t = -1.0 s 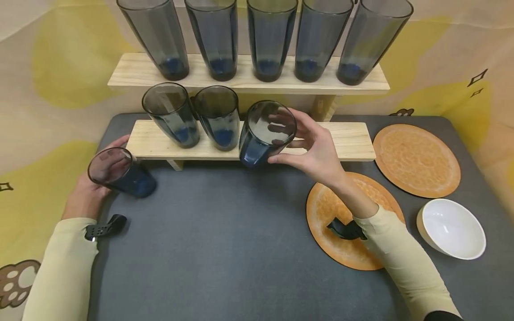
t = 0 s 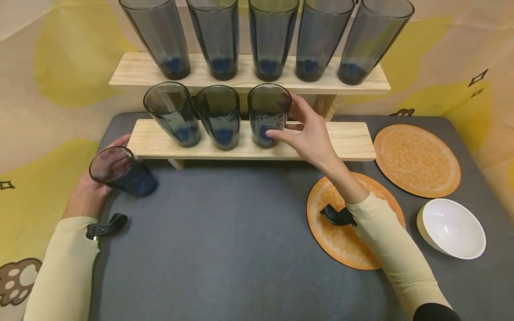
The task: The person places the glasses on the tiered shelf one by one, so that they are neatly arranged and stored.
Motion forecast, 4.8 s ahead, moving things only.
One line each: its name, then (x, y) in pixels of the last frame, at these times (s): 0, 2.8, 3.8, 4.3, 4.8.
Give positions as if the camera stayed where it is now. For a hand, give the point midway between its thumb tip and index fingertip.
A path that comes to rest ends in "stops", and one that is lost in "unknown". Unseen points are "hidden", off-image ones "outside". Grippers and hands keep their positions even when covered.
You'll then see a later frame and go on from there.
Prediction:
smoky blue drinking glass: (123, 172) (129, 175) (191, 187) (233, 182) hidden
right hand: (271, 113) (131, 175) (195, 190) (237, 184) unknown

